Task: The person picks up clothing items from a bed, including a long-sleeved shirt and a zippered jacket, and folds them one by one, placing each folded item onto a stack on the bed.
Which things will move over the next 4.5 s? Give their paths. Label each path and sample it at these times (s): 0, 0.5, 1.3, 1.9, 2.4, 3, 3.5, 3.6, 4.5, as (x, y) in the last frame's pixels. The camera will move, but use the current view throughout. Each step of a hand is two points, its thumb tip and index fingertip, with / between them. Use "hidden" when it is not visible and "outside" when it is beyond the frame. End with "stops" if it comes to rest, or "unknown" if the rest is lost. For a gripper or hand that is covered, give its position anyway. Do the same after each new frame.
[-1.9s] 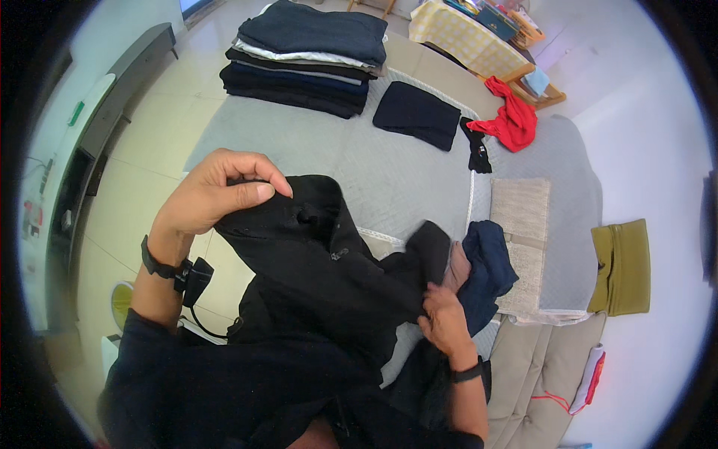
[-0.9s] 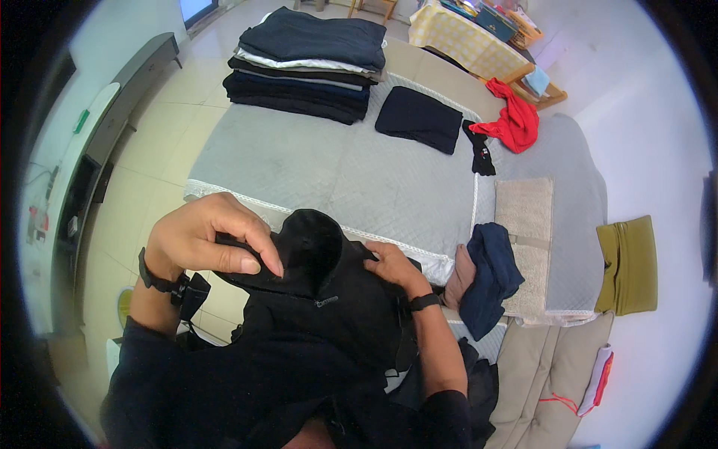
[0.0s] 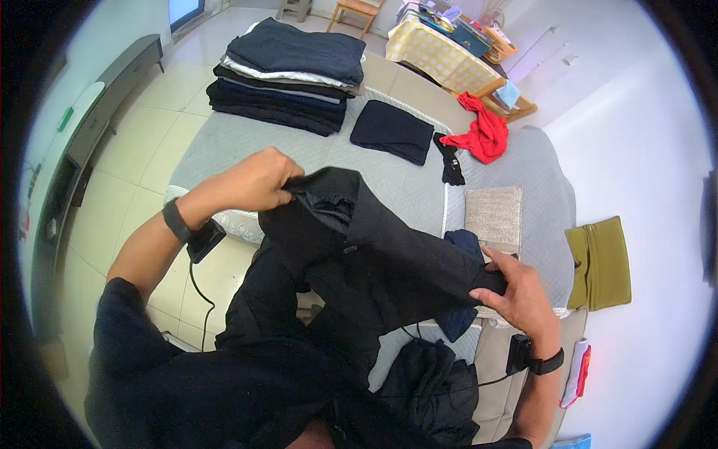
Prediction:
black zippered jacket: (370, 264) (393, 252) (423, 233) (412, 187) (398, 148) (381, 156) (393, 166) (392, 166) (361, 192)
left hand: (282, 198)/(284, 187) (314, 146)/(321, 134) (301, 178)/(341, 103) (301, 81)/(309, 73) outside (281, 16)/(289, 16) (321, 50)/(315, 47) (337, 52)/(329, 49) (313, 171)/(307, 166)
right hand: (475, 293)/(488, 250) (510, 308)/(527, 291) (647, 260)/(656, 241) (565, 206)/(586, 196) (541, 220)/(556, 231) (496, 257)/(505, 257) (475, 257)/(483, 253) (475, 249)/(483, 246) (407, 216)/(413, 204)

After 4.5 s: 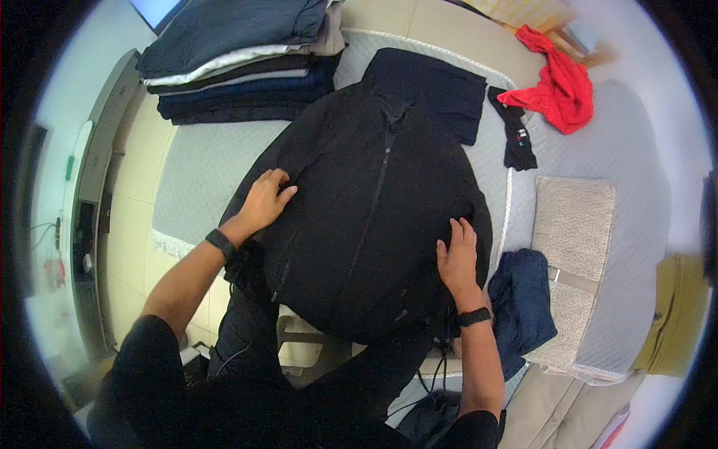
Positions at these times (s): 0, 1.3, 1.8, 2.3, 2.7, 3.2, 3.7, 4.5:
black zippered jacket: (368, 211) (358, 234) (351, 221) (352, 223) (359, 222) (365, 220) (361, 225) (367, 232)
left hand: (293, 187)/(285, 180) (271, 250)/(275, 248) (270, 265)/(262, 256) (263, 260)/(260, 252) (267, 267)/(261, 259) (268, 266)/(263, 261) (267, 277)/(257, 265) (272, 273)/(262, 261)
right hand: (444, 240)/(455, 219) (417, 315)/(432, 306) (414, 309)/(428, 297) (401, 316)/(417, 303) (395, 318)/(421, 299) (433, 328)/(440, 311) (443, 316)/(458, 317) (581, 295)/(587, 286)

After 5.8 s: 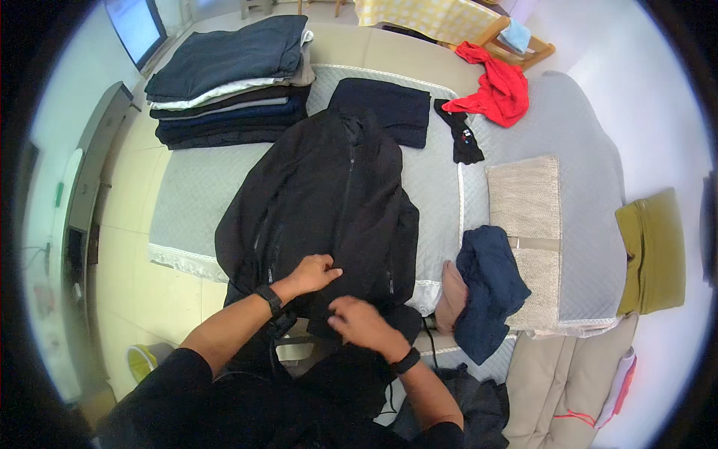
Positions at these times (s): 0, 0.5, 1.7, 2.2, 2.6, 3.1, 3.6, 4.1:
black zippered jacket: (330, 219) (338, 210) (356, 207) (360, 205) (362, 203) (353, 208) stops
left hand: (339, 271)/(328, 265) (371, 179)/(356, 176) (387, 128)/(389, 131) (383, 128)/(388, 129) (379, 127)/(384, 130) (392, 150)/(380, 148) (373, 139)/(370, 137) (380, 138)/(382, 137)
right hand: (335, 316)/(335, 305) (394, 254)/(413, 243) (394, 269)/(399, 275) (389, 247)/(393, 253) (404, 252)/(406, 263) (373, 273)/(381, 271) (399, 272)/(399, 268) (387, 286)/(394, 279)

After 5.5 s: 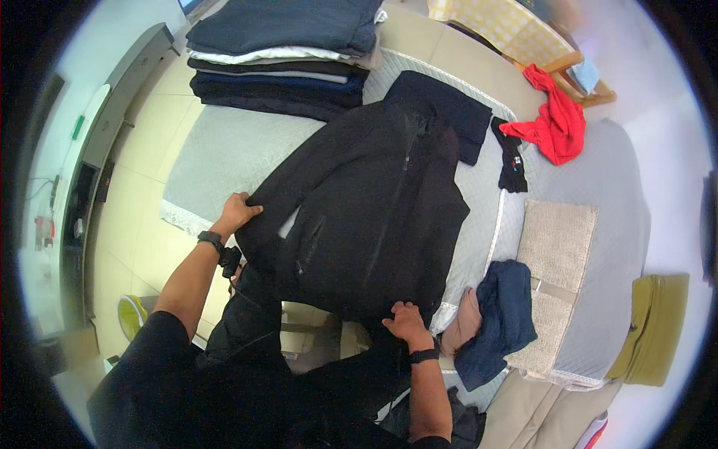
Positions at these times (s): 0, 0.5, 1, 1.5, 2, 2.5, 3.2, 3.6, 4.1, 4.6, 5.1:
black zippered jacket: (372, 211) (359, 206) (361, 194) (361, 202) (366, 204) (361, 202) (371, 212) (374, 217) (372, 219) (375, 222) (362, 239)
left hand: (259, 209)/(247, 203) (256, 178)/(262, 177) (317, 239)/(320, 201) (325, 271)/(323, 260) (321, 243)/(312, 251) (302, 249)/(298, 243) (291, 273)/(281, 262) (291, 278)/(279, 260) (288, 284)/(287, 268) (283, 278)/(286, 268) (261, 268)/(263, 259)
right hand: (385, 322)/(395, 307) (367, 246)/(366, 236) (349, 141)/(342, 154) (336, 139)/(346, 149) (355, 146)/(359, 142) (367, 145)/(371, 140) (368, 237)/(379, 220) (420, 304)/(440, 302) (403, 311)/(424, 311) (413, 313)/(421, 300) (403, 332)/(412, 315)

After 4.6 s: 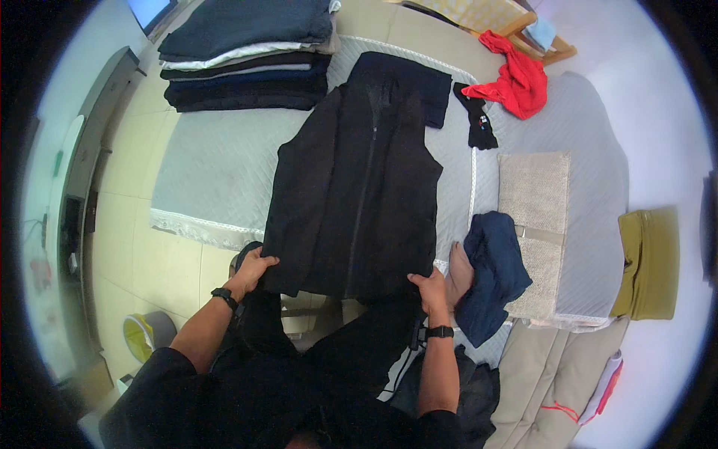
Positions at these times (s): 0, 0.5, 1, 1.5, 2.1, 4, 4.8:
black zippered jacket: (357, 193) (346, 208) (338, 236) (335, 245) (341, 246) (332, 249) (328, 249)
left hand: (276, 261)/(279, 251) (255, 251)/(255, 244) (245, 263)/(243, 262) (248, 265)/(238, 275) (252, 267)/(239, 279) (269, 320)/(279, 295) (248, 302)/(254, 298)
right hand: (407, 275)/(412, 262) (400, 294)/(405, 277) (394, 313)/(402, 300) (401, 324)/(407, 316) (401, 333)/(410, 324) (383, 340)/(369, 317) (390, 340)/(374, 318)

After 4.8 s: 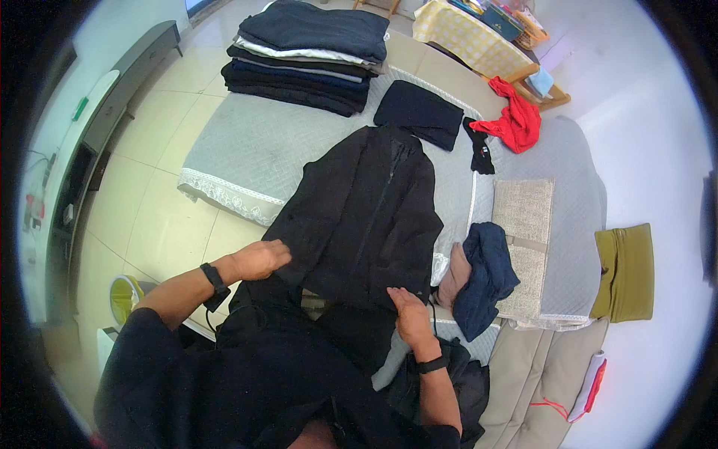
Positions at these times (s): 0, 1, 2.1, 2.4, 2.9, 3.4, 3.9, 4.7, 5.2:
black zippered jacket: (361, 222) (377, 189) (384, 173) (384, 176) (382, 180) (377, 175) (382, 178) (379, 181) (379, 182)
left hand: (276, 263)/(283, 260) (325, 162)/(338, 160) (330, 162)/(324, 156) (328, 163)/(323, 161) (315, 169)/(309, 168) (348, 173)/(354, 156) (363, 161)/(369, 144) (325, 165)/(319, 146) (316, 174)/(302, 175)
right hand: (403, 312)/(391, 289) (448, 238)/(443, 223) (408, 214)/(421, 201) (410, 213)/(422, 204) (410, 221)/(423, 207) (419, 210)/(433, 196) (400, 188)/(408, 173) (433, 200)/(443, 197) (423, 228)/(434, 237)

